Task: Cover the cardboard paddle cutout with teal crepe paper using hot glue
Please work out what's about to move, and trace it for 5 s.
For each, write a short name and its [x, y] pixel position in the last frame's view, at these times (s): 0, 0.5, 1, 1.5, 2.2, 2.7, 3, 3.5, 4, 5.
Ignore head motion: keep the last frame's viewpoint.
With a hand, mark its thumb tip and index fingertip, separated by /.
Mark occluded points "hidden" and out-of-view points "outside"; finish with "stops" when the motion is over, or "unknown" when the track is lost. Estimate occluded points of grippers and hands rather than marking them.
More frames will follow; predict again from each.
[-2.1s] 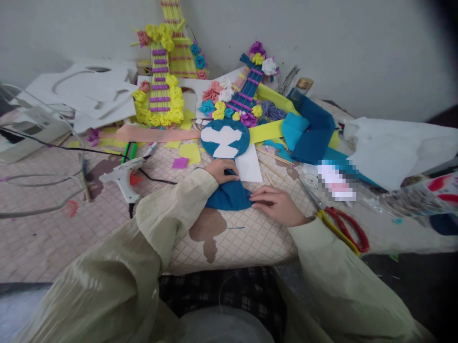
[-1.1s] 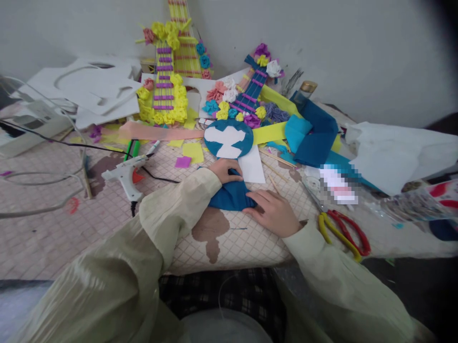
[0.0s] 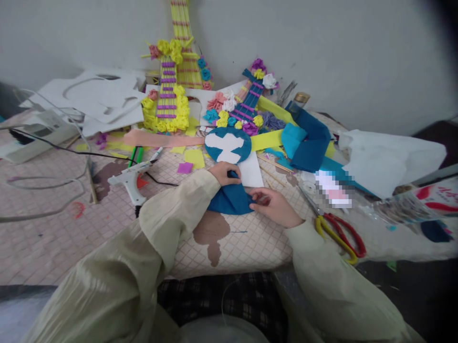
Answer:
teal crepe paper on cardboard paddle: [231, 198] [231, 197] [232, 196] [231, 196] [230, 194] [228, 192] [227, 191] [225, 190] [224, 190] [231, 198]
left hand: [241, 182]/[239, 180] [242, 181]/[239, 178] [248, 175]/[242, 175] [246, 179]/[243, 177] [244, 169]/[243, 163] [218, 188]/[220, 181] [222, 184]/[221, 175] [217, 169]/[216, 168] [215, 154]/[222, 154] [245, 190]/[245, 188]
right hand: [251, 205]/[249, 196] [253, 205]/[245, 198] [253, 205]/[251, 197] [254, 206]/[253, 204] stops

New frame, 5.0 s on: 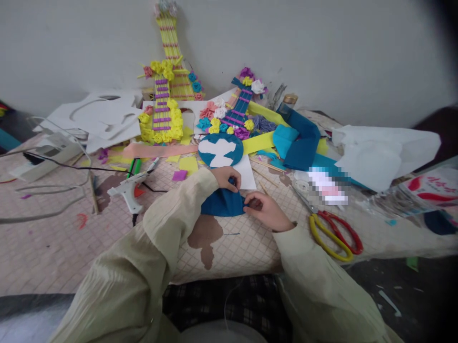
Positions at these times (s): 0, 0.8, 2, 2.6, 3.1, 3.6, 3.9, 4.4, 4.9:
teal crepe paper on cardboard paddle: [223, 202] [225, 203] [225, 198] [218, 191] stops
left hand: [237, 193]/[237, 191] [240, 193]/[241, 192] [238, 170]/[240, 167] [237, 214]/[246, 204] [237, 216]/[247, 207] [237, 215]/[247, 205] [238, 214]/[248, 205] [242, 209]/[246, 208] [242, 209]/[247, 208]

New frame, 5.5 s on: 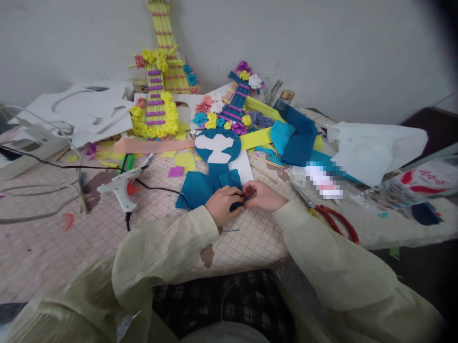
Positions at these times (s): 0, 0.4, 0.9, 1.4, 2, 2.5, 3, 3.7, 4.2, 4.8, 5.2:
small roll of clear tape: hidden hidden hidden hidden hidden hidden [298, 177] [299, 179] [298, 177] [298, 188] [288, 195]
left hand: [244, 208]/[245, 205] [244, 208]/[245, 204] [243, 209]/[244, 202] [242, 208]/[246, 192] [242, 209]/[247, 193] [242, 208]/[247, 192] [242, 208]/[247, 194] [242, 208]/[246, 193] [242, 208]/[247, 192] [243, 205]/[250, 183] [234, 191]/[246, 186]
right hand: [245, 206]/[244, 194] [245, 205]/[244, 194] [246, 206]/[245, 194] [243, 200]/[245, 194] [244, 198]/[249, 198] [241, 200]/[247, 198] [312, 190]/[304, 186] [315, 185]/[306, 181] [306, 183]/[301, 183] [313, 188]/[303, 185] [302, 195]/[292, 193]

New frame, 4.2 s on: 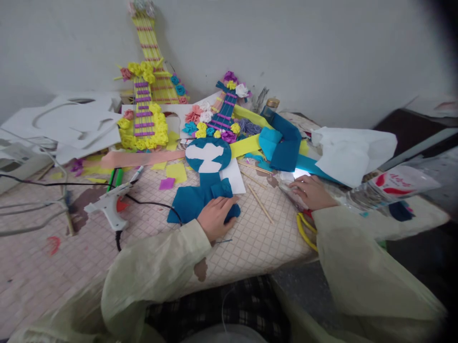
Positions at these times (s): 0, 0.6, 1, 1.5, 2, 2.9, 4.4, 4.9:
small roll of clear tape: [286, 183] [284, 197] [275, 205] [266, 231] [240, 269] [235, 271] [228, 268] [224, 265]
scissors with red and yellow handles: [306, 224] [306, 224] [306, 224] [306, 224] [306, 224] [306, 224] [326, 226] [320, 253]
left hand: [234, 218]/[238, 202] [235, 214]/[240, 193] [225, 202]/[236, 196] [262, 259]/[267, 238] [230, 264]/[245, 256] [247, 265]/[245, 257] [239, 262]/[242, 237] [234, 260]/[239, 231]
right hand: [293, 188]/[289, 188] [298, 197]/[289, 193] [288, 205]/[279, 201] [278, 223]/[265, 221] [252, 263]/[248, 261] [260, 245]/[260, 252] [319, 232]/[323, 224] [322, 277]/[299, 237]

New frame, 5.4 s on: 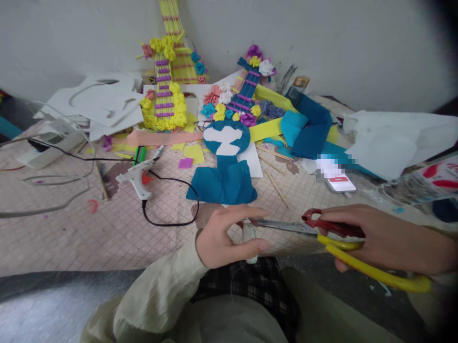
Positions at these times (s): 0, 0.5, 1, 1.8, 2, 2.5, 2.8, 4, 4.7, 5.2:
small roll of clear tape: [250, 240] [250, 243] [242, 225] [245, 222] [244, 222] [249, 223] [249, 222] [300, 169] stops
scissors with red and yellow handles: [329, 236] [332, 239] [332, 202] stops
left hand: [266, 247]/[271, 217] [270, 255]/[271, 214] [262, 243]/[246, 180] [267, 237]/[254, 184] [263, 235]/[250, 189] [265, 240]/[265, 199] [264, 242]/[264, 199] [255, 218]/[260, 214] [245, 198]/[255, 196] [250, 199]/[255, 193]
right hand: [327, 257]/[315, 236] [342, 255]/[336, 259] [333, 204]/[336, 200] [265, 224]/[263, 227] [269, 225]/[266, 230] [264, 222]/[265, 224] [263, 219]/[262, 214] [255, 195]/[252, 195] [265, 182]/[267, 172] [273, 184]/[273, 186]

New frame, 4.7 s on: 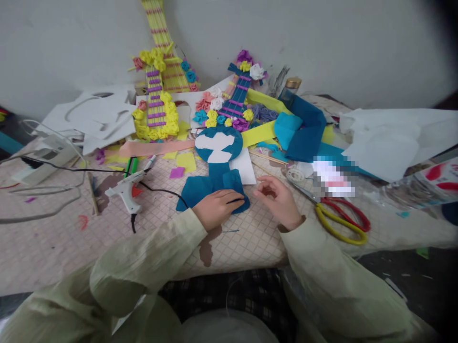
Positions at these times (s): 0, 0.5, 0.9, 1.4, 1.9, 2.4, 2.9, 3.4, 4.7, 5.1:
left hand: [236, 208]/[247, 205] [241, 209]/[248, 202] [240, 212]/[246, 198] [240, 213]/[244, 207] [242, 212]/[243, 211] [241, 212]/[243, 211] [241, 213]/[243, 212] stops
right hand: [256, 191]/[258, 179] [264, 192]/[264, 194] [249, 199]/[250, 202] [247, 198]/[249, 201] [246, 198]/[249, 203] [247, 200]/[250, 202] [244, 204]/[251, 200] [252, 198]/[253, 196] [250, 204]/[245, 204] [245, 201]/[246, 204]

